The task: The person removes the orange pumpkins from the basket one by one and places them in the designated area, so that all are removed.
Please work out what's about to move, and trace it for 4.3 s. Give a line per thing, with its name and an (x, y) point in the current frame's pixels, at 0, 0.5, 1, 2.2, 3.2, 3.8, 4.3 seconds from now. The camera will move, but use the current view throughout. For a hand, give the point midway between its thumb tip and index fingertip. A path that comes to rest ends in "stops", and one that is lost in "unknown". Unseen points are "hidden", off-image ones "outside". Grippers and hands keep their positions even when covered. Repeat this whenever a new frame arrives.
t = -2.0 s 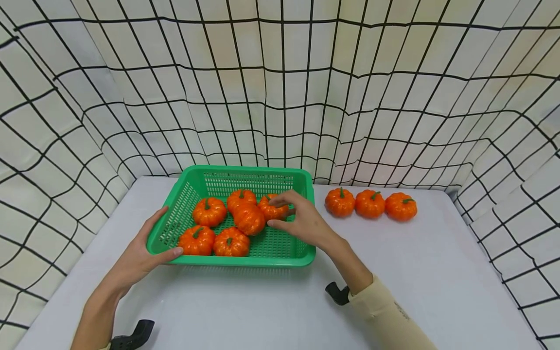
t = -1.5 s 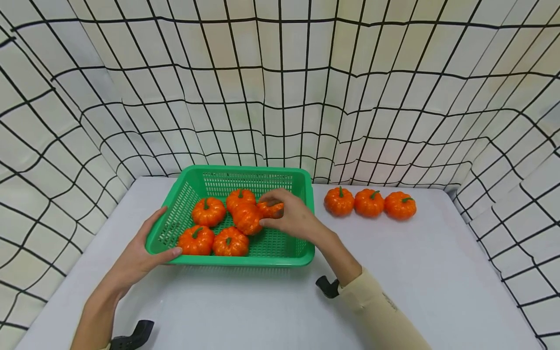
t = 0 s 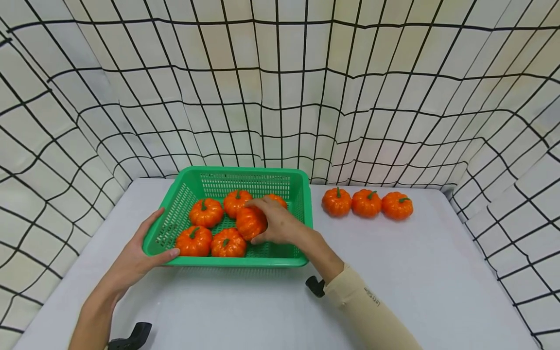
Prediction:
small orange pumpkin: (251, 223) (250, 216) (260, 200) (290, 190) (317, 194) (332, 201) (338, 206)
right hand: (238, 223) (237, 214) (247, 198) (284, 192) (313, 196) (326, 204) (332, 209)

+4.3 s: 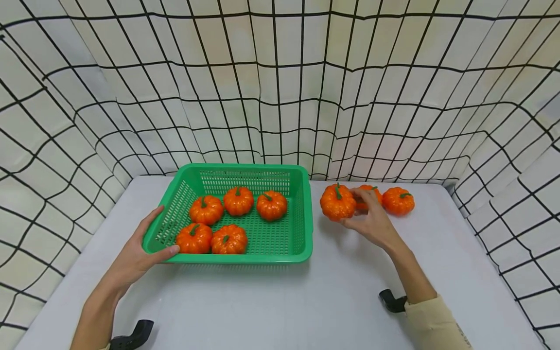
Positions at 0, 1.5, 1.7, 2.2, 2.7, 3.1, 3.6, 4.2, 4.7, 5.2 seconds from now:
small orange pumpkin: (338, 202) (342, 223) stops
right hand: (333, 205) (339, 224) (338, 224) (340, 218) (336, 202) (321, 196) (304, 194) (288, 193) (276, 194) (266, 193)

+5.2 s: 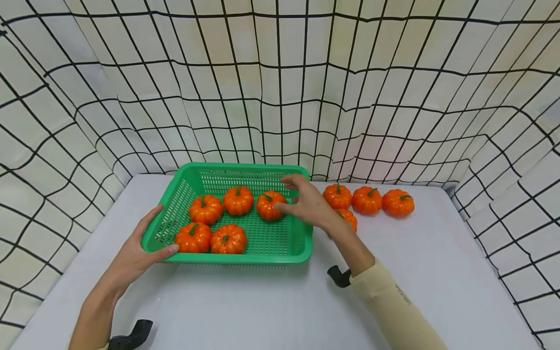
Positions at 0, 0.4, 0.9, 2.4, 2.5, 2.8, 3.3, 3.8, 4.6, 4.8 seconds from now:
small orange pumpkin: (271, 206) (271, 206) (271, 205) (255, 220) (255, 220) (255, 219) (253, 210) (263, 192) (287, 189) (294, 190)
right hand: (267, 193) (260, 195) (258, 196) (247, 218) (247, 218) (246, 218) (243, 208) (255, 191) (279, 189) (286, 189)

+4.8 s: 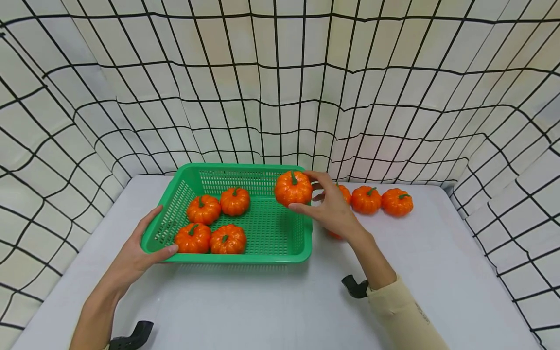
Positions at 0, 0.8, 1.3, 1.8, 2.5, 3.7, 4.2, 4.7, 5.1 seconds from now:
small orange pumpkin: (293, 190) (320, 196) (340, 199) (353, 205) (369, 211) (373, 223) stops
right hand: (285, 189) (314, 197) (334, 198) (346, 204) (360, 210) (366, 221) (365, 223) (370, 218) (367, 202)

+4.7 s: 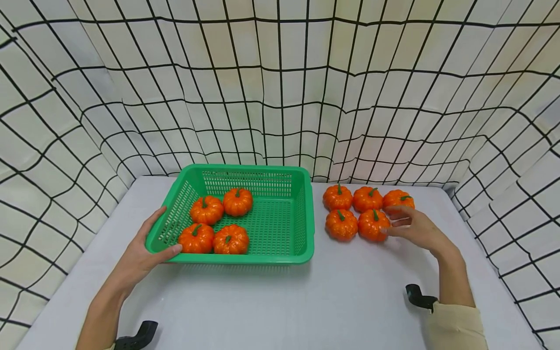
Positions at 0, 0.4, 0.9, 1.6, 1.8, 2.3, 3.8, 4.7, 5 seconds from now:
right hand: (371, 219) (368, 203) (346, 199) (306, 202) (294, 204) (270, 212) (233, 233) (231, 237) (234, 240)

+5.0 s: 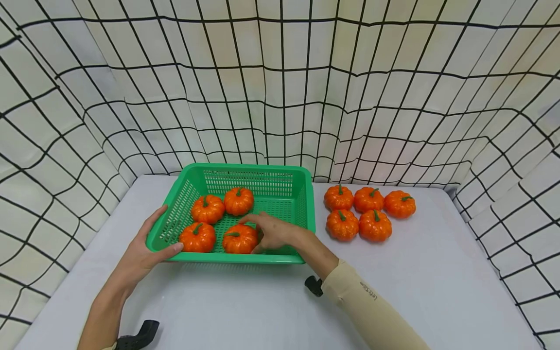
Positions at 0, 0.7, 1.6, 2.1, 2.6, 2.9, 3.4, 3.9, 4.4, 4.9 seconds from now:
small orange pumpkin: (240, 239) (247, 237) (261, 209) (272, 205) (281, 204) (286, 205) (295, 205) (313, 199) (334, 196) (356, 199)
right hand: (235, 239) (241, 236) (255, 207) (266, 204) (275, 204) (281, 205) (289, 204) (308, 200) (329, 197) (350, 198)

